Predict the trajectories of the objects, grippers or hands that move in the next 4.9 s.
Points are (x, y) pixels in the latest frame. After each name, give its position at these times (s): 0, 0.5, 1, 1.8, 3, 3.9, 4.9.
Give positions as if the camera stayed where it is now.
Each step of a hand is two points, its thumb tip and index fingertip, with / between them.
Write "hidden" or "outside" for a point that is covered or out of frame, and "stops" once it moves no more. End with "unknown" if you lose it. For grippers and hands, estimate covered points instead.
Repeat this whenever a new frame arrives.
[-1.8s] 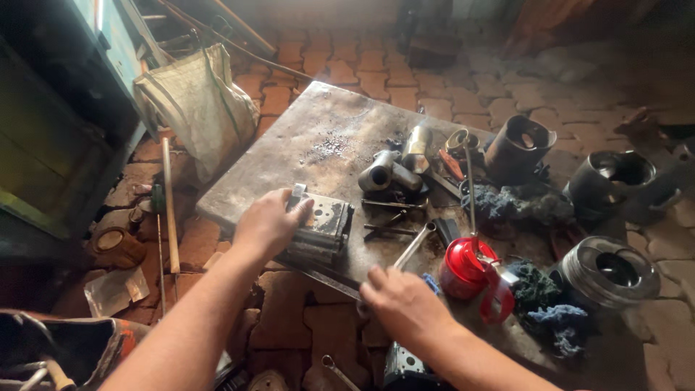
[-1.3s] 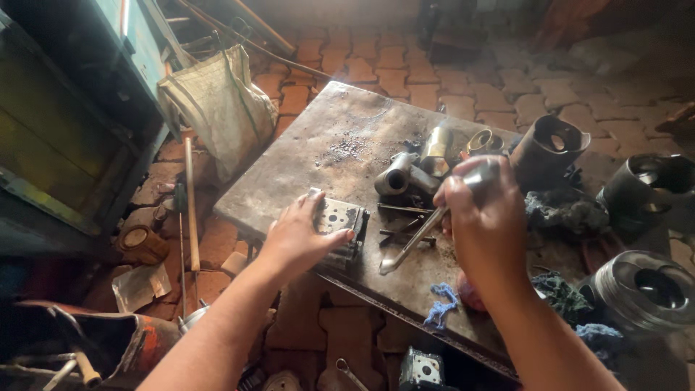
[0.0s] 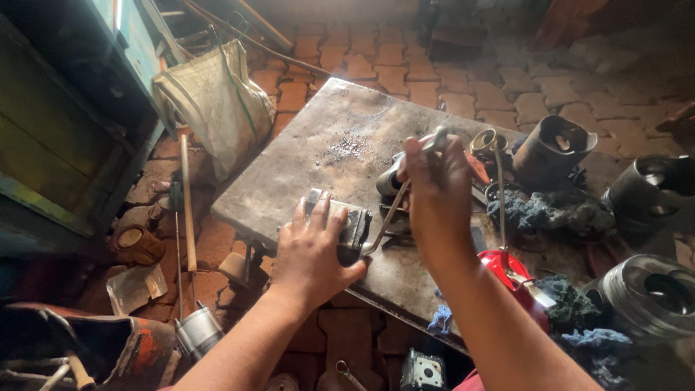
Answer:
long double-ended ring spanner: (403, 191) (354, 319) (406, 263) (410, 192) (430, 174) (406, 147) (419, 207)
right hand: (411, 144)/(417, 150) (360, 296)/(368, 288) (376, 260)/(383, 260) (390, 201)/(385, 221) (399, 193)/(395, 208) (393, 162)/(389, 184) (385, 225)/(387, 240)

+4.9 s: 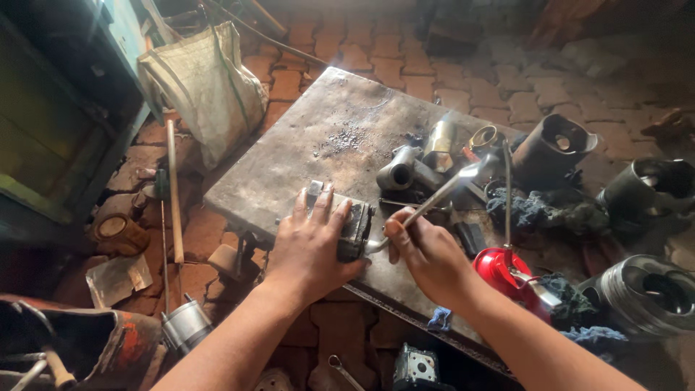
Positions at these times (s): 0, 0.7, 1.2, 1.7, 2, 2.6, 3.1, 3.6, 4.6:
long double-ended ring spanner: (426, 206) (362, 327) (400, 288) stops
right hand: (391, 224)/(391, 239) (383, 323)/(380, 303) (425, 284)/(425, 270) (370, 255)/(375, 247) (361, 238)/(362, 239) (363, 240)/(365, 243) (367, 239)/(367, 242) (361, 245)/(367, 240) (370, 254)/(371, 241)

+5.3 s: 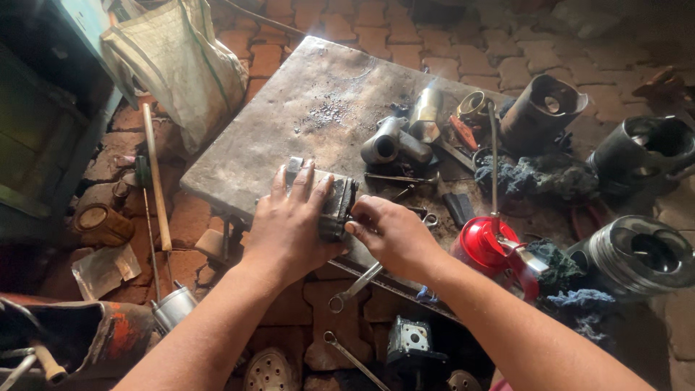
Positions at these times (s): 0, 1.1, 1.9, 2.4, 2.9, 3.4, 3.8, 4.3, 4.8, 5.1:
right hand: (347, 228)/(356, 221) (347, 226)/(354, 222) (352, 214)/(353, 218) (351, 213)/(351, 216) (358, 213)/(356, 218) (354, 215)/(354, 216) (357, 216)/(358, 218) (352, 215)/(351, 220) stops

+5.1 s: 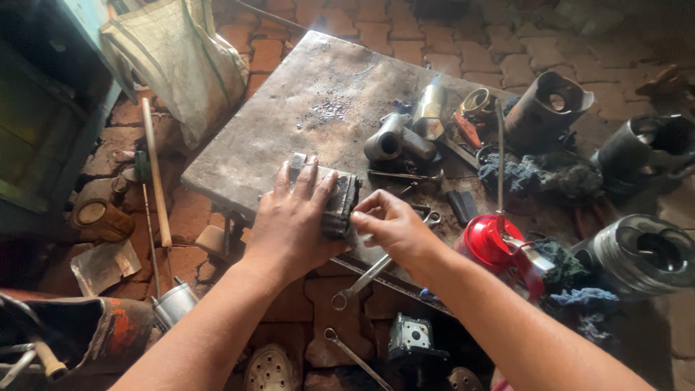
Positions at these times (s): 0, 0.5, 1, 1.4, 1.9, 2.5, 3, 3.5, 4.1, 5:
long dark bolt: (355, 216) (356, 215) (355, 216) (355, 218) (356, 216) (355, 216) (356, 217) (360, 219) (366, 223) (377, 216)
right hand: (353, 216)/(355, 214) (356, 215)/(358, 215) (354, 219)/(358, 214) (352, 222)/(357, 213) (356, 212)/(357, 214) (357, 220)/(359, 213) (357, 215)/(360, 216) (376, 215)/(374, 218) (381, 234)/(392, 229) (365, 180)/(369, 172)

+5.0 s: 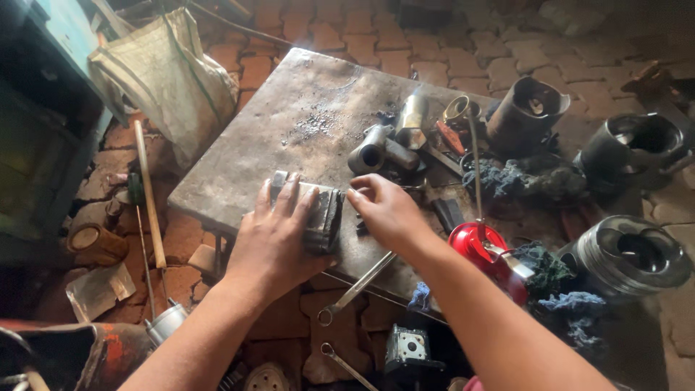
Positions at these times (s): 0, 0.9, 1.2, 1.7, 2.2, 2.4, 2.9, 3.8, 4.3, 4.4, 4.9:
right hand: (349, 193)/(354, 184) (339, 194)/(341, 187) (343, 190)/(343, 195) (342, 194)/(342, 192) (343, 191)/(345, 193) (337, 193)/(341, 191) (342, 192)/(344, 193) (341, 197)/(343, 191) (350, 189)/(350, 193) (345, 187)/(345, 192) (344, 194)/(345, 188)

